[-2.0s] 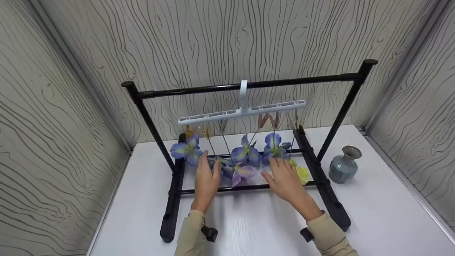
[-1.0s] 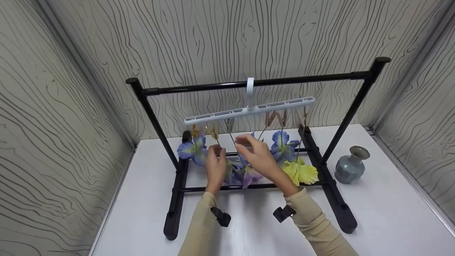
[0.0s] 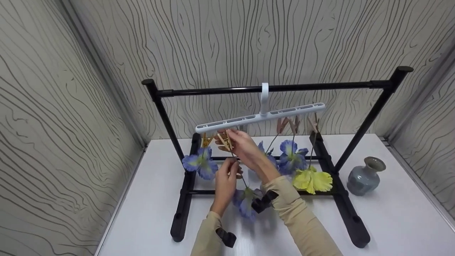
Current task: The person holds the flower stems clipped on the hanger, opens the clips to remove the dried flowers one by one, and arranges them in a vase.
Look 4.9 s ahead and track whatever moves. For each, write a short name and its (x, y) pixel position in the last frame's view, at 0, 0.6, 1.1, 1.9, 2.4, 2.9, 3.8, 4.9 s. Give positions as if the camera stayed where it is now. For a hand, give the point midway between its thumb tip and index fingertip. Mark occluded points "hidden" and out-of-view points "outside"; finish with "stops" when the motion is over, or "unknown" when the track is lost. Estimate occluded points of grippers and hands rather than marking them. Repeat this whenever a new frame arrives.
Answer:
blue iris flower: (246, 203) (245, 208) (243, 209) (241, 210) (242, 215) (247, 220) (260, 234) (274, 224)
pale yellow clothespin: (226, 142) (226, 142) (224, 142) (225, 141) (224, 138) (221, 134) stops
left hand: (245, 169) (245, 170) (242, 170) (241, 172) (238, 173) (242, 177) (262, 186) (264, 185)
right hand: (228, 138) (227, 137) (226, 137) (228, 137) (229, 135) (238, 142) (258, 169) (296, 160)

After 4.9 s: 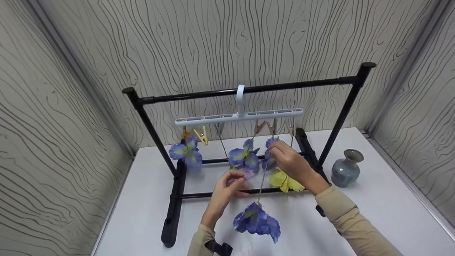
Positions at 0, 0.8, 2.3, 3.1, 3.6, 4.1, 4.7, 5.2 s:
blue iris flower: (257, 220) (333, 91) (444, 109) (441, 123) (417, 114) (420, 134) (395, 131) (387, 138)
purple iris flower: (243, 174) (243, 174) (248, 185) (247, 191) (247, 193) stops
left hand: (249, 184) (229, 165) (239, 165) (238, 169) stops
right hand: (277, 157) (311, 144) (377, 145) (384, 146) (379, 149) (375, 153) (373, 156) (372, 156)

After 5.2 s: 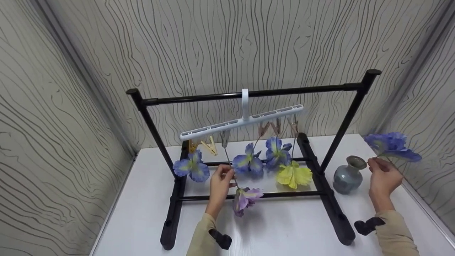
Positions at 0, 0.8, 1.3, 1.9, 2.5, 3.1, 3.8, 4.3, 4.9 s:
purple iris flower: (246, 199) (245, 201) (244, 202) (244, 204) (245, 206) (243, 208) (242, 212) (239, 219) (241, 220)
left hand: (238, 176) (238, 177) (237, 178) (238, 179) (239, 180) (239, 179) (240, 181) (239, 184) (241, 185)
right hand: (375, 164) (320, 162) (277, 149) (252, 141) (237, 139) (232, 139) stops

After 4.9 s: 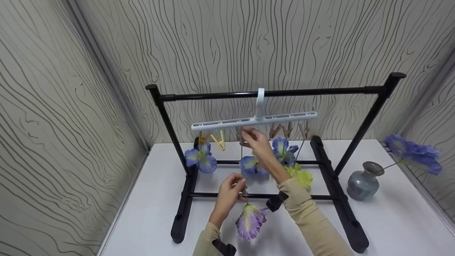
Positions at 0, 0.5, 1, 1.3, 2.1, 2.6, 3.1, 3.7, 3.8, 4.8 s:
purple iris flower: (250, 220) (251, 222) (249, 224) (253, 224) (251, 216) (308, 180) (365, 144) (408, 101) (412, 103) outside
blue iris flower: (201, 158) (201, 158) (201, 158) (201, 158) (201, 158) (213, 141) (220, 146) (224, 160) (225, 160) (221, 167)
left hand: (252, 185) (253, 186) (256, 191) (246, 184) (210, 156) (210, 147) (212, 144) (216, 152) (216, 153) (215, 156)
right hand: (247, 139) (250, 161) (258, 168) (265, 170) (276, 170) unknown

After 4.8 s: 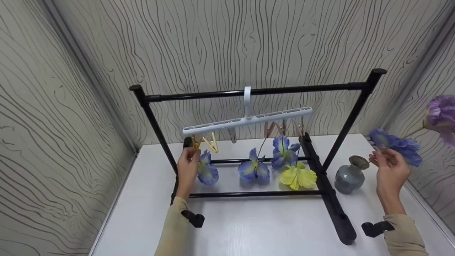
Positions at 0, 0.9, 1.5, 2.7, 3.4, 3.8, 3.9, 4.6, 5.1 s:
purple iris flower: (441, 118) (437, 148) (438, 156) (426, 150) (421, 168) (410, 170) (402, 167) stops
blue iris flower: (206, 169) (206, 172) (205, 172) (206, 173) (205, 174) (204, 176) (204, 176) (206, 180) (210, 184)
left hand: (204, 157) (206, 159) (206, 159) (206, 160) (206, 162) (206, 163) (206, 163) (207, 163) (209, 166)
right hand: (383, 156) (388, 159) (383, 167) (379, 168) (373, 170) (369, 174) (365, 175) (314, 160) (267, 156)

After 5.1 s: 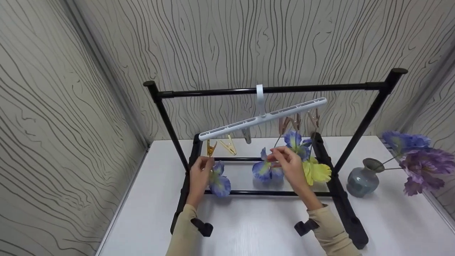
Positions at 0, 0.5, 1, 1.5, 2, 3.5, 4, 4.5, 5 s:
blue iris flower: (219, 181) (221, 186) (225, 191) (227, 193) (228, 195) (234, 205) (236, 217) (242, 225) (248, 230)
orange clothespin: (210, 148) (210, 148) (210, 148) (215, 152) (214, 150) (208, 136) stops
left hand: (218, 165) (220, 168) (223, 170) (226, 171) (227, 172) (232, 179) (241, 184) (254, 191) (263, 201)
right hand: (278, 157) (243, 151) (228, 151) (219, 151) (218, 150) (231, 146) (237, 164) (251, 171) (263, 172)

